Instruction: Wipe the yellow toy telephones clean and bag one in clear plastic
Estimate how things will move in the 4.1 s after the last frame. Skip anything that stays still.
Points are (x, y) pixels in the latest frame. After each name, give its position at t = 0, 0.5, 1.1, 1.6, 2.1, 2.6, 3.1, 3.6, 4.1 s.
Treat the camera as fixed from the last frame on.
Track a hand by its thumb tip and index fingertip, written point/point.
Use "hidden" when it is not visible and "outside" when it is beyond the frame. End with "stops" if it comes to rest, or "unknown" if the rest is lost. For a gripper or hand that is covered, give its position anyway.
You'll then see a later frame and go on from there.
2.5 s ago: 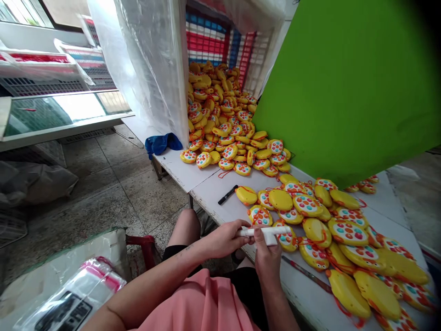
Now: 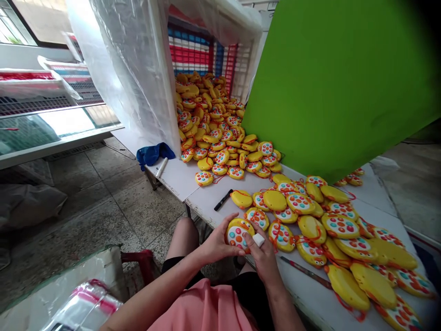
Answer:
white cleaning sponge: (258, 239) (258, 239) (256, 241) (265, 232) (299, 234) (257, 231) (266, 241) (264, 242) (260, 243)
yellow toy telephone: (239, 235) (238, 234) (235, 235) (246, 228) hidden hidden hidden hidden hidden
yellow toy telephone: (204, 178) (204, 178) (204, 178) (204, 178) (206, 177) (241, 221) (245, 228) (245, 234) (243, 233)
left hand: (244, 256)/(238, 215) (244, 250)/(237, 216) (232, 226)/(235, 217) (238, 214)/(240, 211) (213, 183)/(206, 172) (245, 238)/(244, 209) (238, 223)/(236, 211) (249, 248)/(243, 213) (241, 224)/(243, 220)
right hand: (247, 233)/(249, 219) (249, 233)/(249, 217) (246, 236)/(245, 220) (254, 226)/(254, 214) (295, 220)/(293, 214) (250, 224)/(250, 211) (256, 234)/(254, 219) (255, 234)/(252, 221) (248, 238)/(250, 219)

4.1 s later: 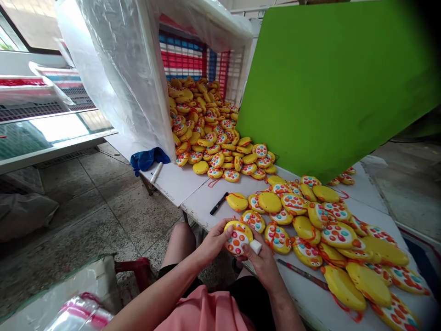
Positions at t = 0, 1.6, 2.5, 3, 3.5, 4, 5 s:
white cleaning sponge: (256, 246) (273, 238) (263, 237) (264, 242) (261, 245) (318, 228) (261, 236)
yellow toy telephone: (215, 173) (221, 180) (242, 222) (240, 229) (241, 237) (304, 207) (429, 183)
yellow toy telephone: (232, 176) (232, 176) (232, 176) (232, 176) (232, 176) (232, 176) (249, 223)
left hand: (236, 229)/(238, 224) (215, 186)/(217, 184) (244, 236)/(249, 229) (245, 240)/(238, 210) (238, 227)/(240, 219) (243, 195)/(243, 187) (247, 239)/(245, 220)
right hand: (244, 242)/(246, 222) (262, 229)/(261, 223) (253, 230)/(253, 218) (254, 235)/(254, 222) (248, 240)/(249, 225) (307, 216)/(312, 209) (254, 227)/(256, 213)

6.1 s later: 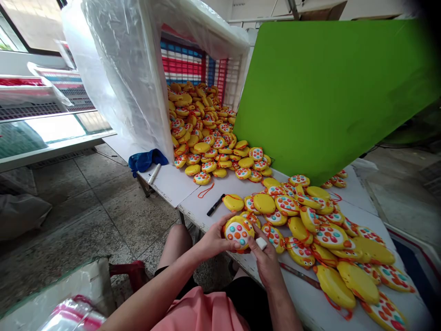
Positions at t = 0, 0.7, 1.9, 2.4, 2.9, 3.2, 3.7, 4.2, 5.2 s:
white cleaning sponge: (261, 244) (255, 245) (256, 238) (243, 244) (244, 244) (235, 243) (261, 242) (257, 242) (338, 227)
yellow toy telephone: (202, 178) (202, 178) (202, 178) (205, 178) (214, 196) (231, 211) (241, 227) (241, 233) (326, 208)
left hand: (241, 247)/(238, 214) (235, 226)/(235, 220) (229, 211)/(230, 205) (211, 183)/(207, 179) (203, 190)/(213, 187) (216, 201)/(233, 202) (241, 228)/(237, 210) (246, 254)/(242, 213) (238, 230)/(240, 221)
right hand: (250, 236)/(252, 221) (243, 241)/(246, 220) (248, 230)/(245, 225) (234, 239)/(232, 232) (234, 239)/(233, 231) (230, 237)/(240, 216) (252, 231)/(253, 219) (250, 233)/(250, 220) (324, 214)/(347, 209)

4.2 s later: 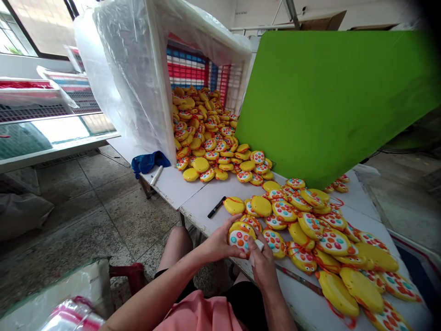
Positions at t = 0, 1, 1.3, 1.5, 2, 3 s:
white cleaning sponge: (258, 246) (339, 232) (277, 238) (281, 249) (280, 278) (195, 187)
yellow toy telephone: (242, 236) (328, 212) (319, 212) (319, 212) (319, 212) hidden
black marker pen: (217, 207) (217, 207) (217, 207) (221, 202) (227, 212) (192, 183)
left hand: (247, 257)/(243, 216) (240, 233)/(241, 224) (226, 218)/(229, 210) (216, 213)/(221, 204) (227, 223)/(228, 220) (190, 193)/(188, 180)
right hand: (251, 236)/(251, 223) (326, 218)/(349, 214) (268, 230)/(272, 223) (274, 245)/(272, 239) (276, 273)/(272, 267) (217, 242)/(216, 234)

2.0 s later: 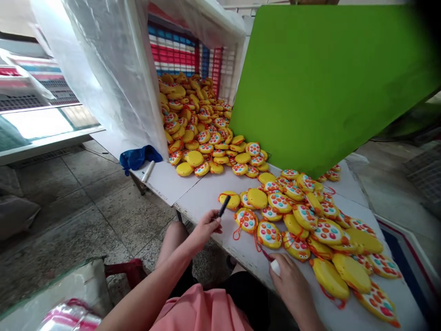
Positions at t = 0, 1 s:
white cleaning sponge: (276, 268) (189, 182)
black marker pen: (223, 208) (186, 178)
left hand: (223, 219)/(224, 215) (185, 189)/(181, 175)
right hand: (272, 263)/(268, 258) (214, 237)/(213, 229)

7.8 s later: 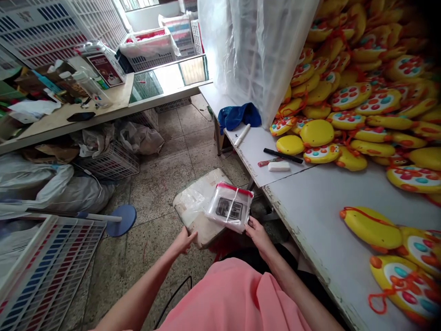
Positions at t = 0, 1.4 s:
left hand: (198, 233)/(193, 231) (236, 220)/(238, 221)

